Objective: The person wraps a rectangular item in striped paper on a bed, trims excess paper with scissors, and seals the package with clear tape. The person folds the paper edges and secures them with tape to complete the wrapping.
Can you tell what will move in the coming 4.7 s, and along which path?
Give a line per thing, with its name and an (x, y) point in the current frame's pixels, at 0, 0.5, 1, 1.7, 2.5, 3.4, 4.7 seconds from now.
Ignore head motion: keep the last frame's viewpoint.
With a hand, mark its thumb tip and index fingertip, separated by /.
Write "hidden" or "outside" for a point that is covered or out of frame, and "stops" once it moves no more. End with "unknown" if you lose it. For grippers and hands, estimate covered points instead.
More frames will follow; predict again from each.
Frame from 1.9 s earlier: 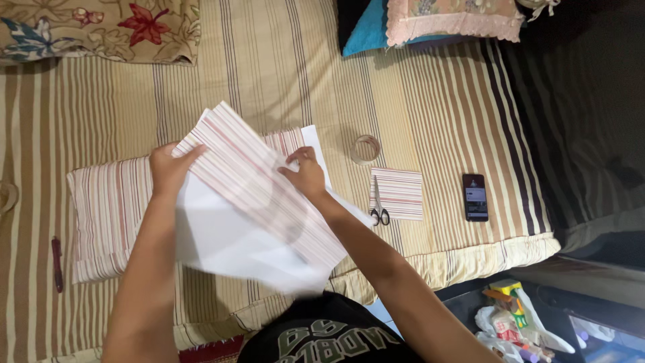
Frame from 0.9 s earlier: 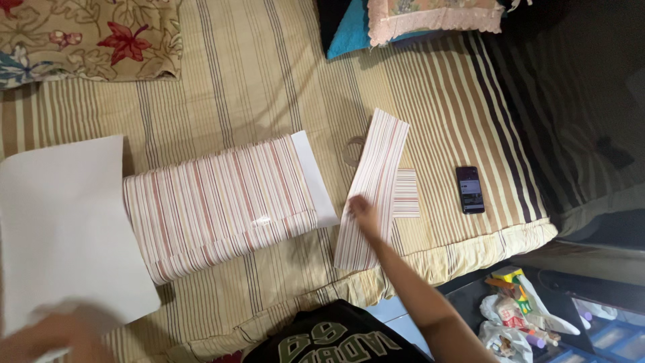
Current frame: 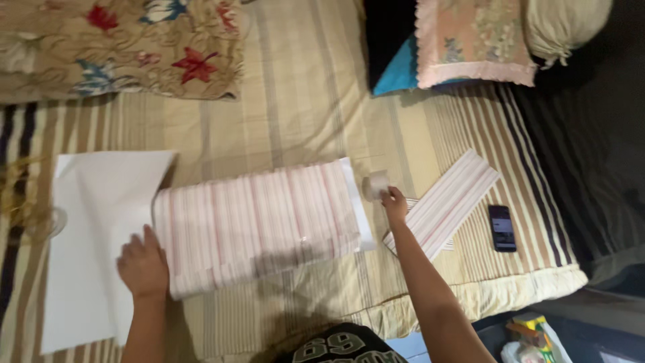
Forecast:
large striped wrapping paper sheet: (101, 242) (76, 261) (53, 279) (37, 297) outside outside outside
package wrapped in striped paper: (260, 227) (260, 227) (244, 217) (277, 192) (299, 179) (266, 250) (241, 261)
wide tape roll: (377, 187) (383, 192) (399, 197) stops
thin clear tape roll: (51, 222) (51, 222) (51, 222) (51, 222) (51, 222) (142, 182) (351, 284)
right hand: (380, 188)/(384, 184) (356, 192)/(366, 175) (167, 297)/(137, 268) (214, 257)/(191, 220) (287, 210)/(281, 210) (231, 314)/(224, 319) (369, 289)/(371, 286)

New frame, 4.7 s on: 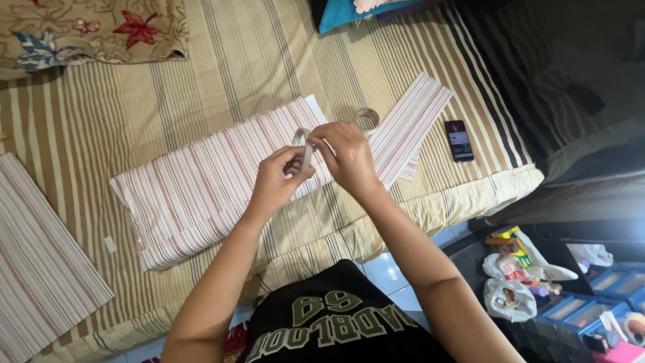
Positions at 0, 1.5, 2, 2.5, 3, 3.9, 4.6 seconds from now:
long striped paper strip: (407, 128) (395, 128) (427, 98) stops
thin clear tape roll: (302, 149) (297, 144) (302, 133) (305, 123) (288, 125) (286, 141) (282, 145)
black-handled scissors: hidden hidden (381, 135) (373, 144) (383, 158) (320, 138) (310, 144)
left hand: (314, 171)/(310, 152) (294, 138)/(297, 126) (295, 133)/(297, 121) (293, 134)/(292, 117) (285, 136)/(283, 115) (291, 141)/(295, 123) (293, 142)/(300, 122)
right hand: (313, 141)/(314, 137) (376, 178)/(385, 188) (429, 142)/(445, 138) (359, 166)/(372, 167) (388, 175)/(383, 179) (357, 170)/(362, 142) (358, 153)/(361, 131)

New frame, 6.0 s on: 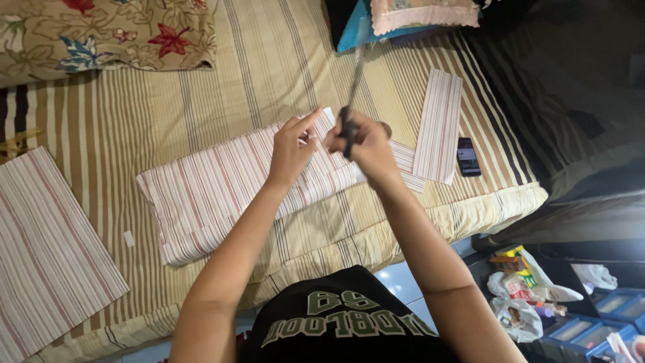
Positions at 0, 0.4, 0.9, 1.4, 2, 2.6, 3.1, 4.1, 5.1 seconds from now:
thin clear tape roll: hidden hidden hidden (319, 143) (327, 142) (323, 150) (321, 152) (332, 146) (330, 160)
black-handled scissors: (352, 103) (297, 128) (301, 128) (363, 131) (359, 129) (370, 130) (379, 143) (377, 138) (397, 98)
left hand: (317, 137)/(323, 104) (313, 104)/(319, 97) (318, 107)/(329, 95) (319, 123)/(312, 97) (322, 122)/(318, 98) (316, 126)/(297, 58) (312, 125)/(309, 53) (328, 126)/(302, 49) (321, 132)/(312, 54)
right hand: (328, 143)/(336, 133) (299, 161)/(316, 154) (300, 157)/(324, 144) (317, 162)/(339, 122) (321, 146)/(340, 135) (350, 148)/(352, 141) (388, 164)/(395, 155) (316, 162)/(339, 129) (344, 106)/(360, 106)

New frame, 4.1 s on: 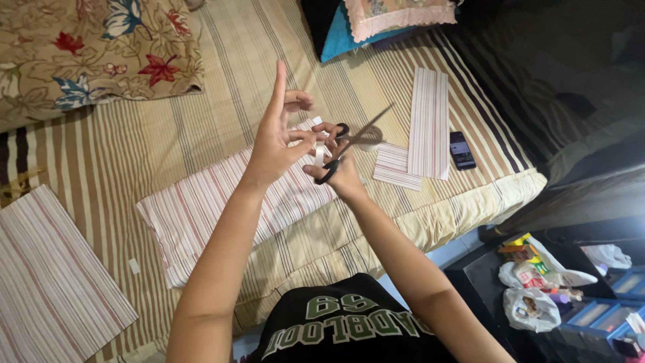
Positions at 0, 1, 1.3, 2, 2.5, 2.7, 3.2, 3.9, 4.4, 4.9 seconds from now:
thin clear tape roll: (319, 153) (317, 167) (312, 166) (302, 166) (295, 165) (298, 163) (304, 159) (312, 153) (324, 152) (328, 146)
black-handled scissors: (352, 141) (365, 95) (378, 97) (304, 125) (353, 126) (318, 131) (306, 126) (347, 129) (356, 115) (323, 121)
left hand: (313, 134)/(279, 64) (306, 141)/(288, 68) (303, 141)/(305, 79) (317, 134)/(307, 80) (299, 129)/(303, 75) (303, 126)/(310, 76) (311, 132)/(307, 76) (309, 131)/(315, 83) (332, 145)/(328, 126) (332, 132)/(326, 120)
right hand: (306, 171)/(326, 137) (327, 114)/(343, 113) (341, 125)/(356, 122) (294, 163)/(319, 152) (326, 159)/(340, 150) (302, 168)/(316, 160) (301, 166)/(329, 157) (321, 137)/(339, 130) (326, 126)/(347, 119) (337, 127)/(344, 109)

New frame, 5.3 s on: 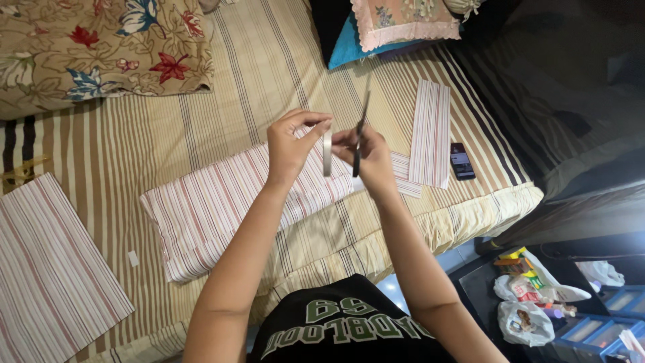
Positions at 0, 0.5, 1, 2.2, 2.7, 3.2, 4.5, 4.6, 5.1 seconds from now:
thin clear tape roll: (328, 150) (326, 161) (317, 159) (313, 170) (329, 175) (308, 177) (314, 174) (317, 173) (328, 162)
black-handled scissors: (361, 134) (351, 130) (351, 125) (360, 146) (382, 106) (381, 91) (305, 124) (306, 124) (339, 131)
left hand: (328, 124)/(328, 116) (325, 133)/(328, 126) (305, 147)/(318, 113) (306, 146)/(326, 111) (319, 147)/(338, 113) (314, 154)/(343, 121) (332, 143)/(334, 97) (329, 144)/(333, 98) (327, 138)/(335, 107)
right hand: (334, 145)/(351, 139) (327, 150)/(341, 149) (337, 153)/(343, 148) (390, 163)/(403, 160) (352, 129)/(372, 120) (354, 131)/(368, 125) (312, 158)/(323, 150) (313, 158)/(330, 152) (330, 146)/(330, 154)

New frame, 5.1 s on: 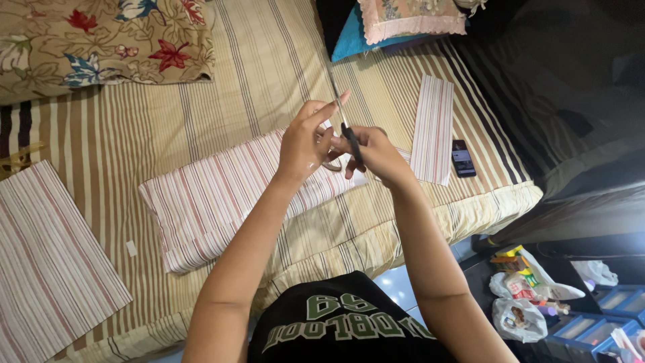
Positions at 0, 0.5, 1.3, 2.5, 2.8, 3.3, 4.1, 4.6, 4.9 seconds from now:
thin clear tape roll: (332, 154) (324, 149) (332, 152) (329, 160) (328, 148) (317, 140) (325, 148) (332, 157) (316, 155)
black-handled scissors: (344, 123) (378, 112) (355, 113) (362, 118) (366, 125) (372, 140) (364, 128) (391, 86) (363, 77)
left hand: (331, 130)/(341, 99) (324, 122)/(331, 90) (318, 128)/(321, 97) (326, 131)/(327, 126) (317, 131)/(322, 112) (314, 129)/(313, 100) (329, 135)/(333, 97) (337, 138)/(334, 88) (323, 133)/(336, 93)
right hand: (335, 139)/(334, 147) (348, 140)/(360, 137) (334, 136)/(349, 133) (328, 144)/(351, 125) (332, 146)/(349, 129) (381, 169)/(395, 145) (387, 147)/(399, 130) (359, 114)/(375, 100) (343, 104)/(357, 99)

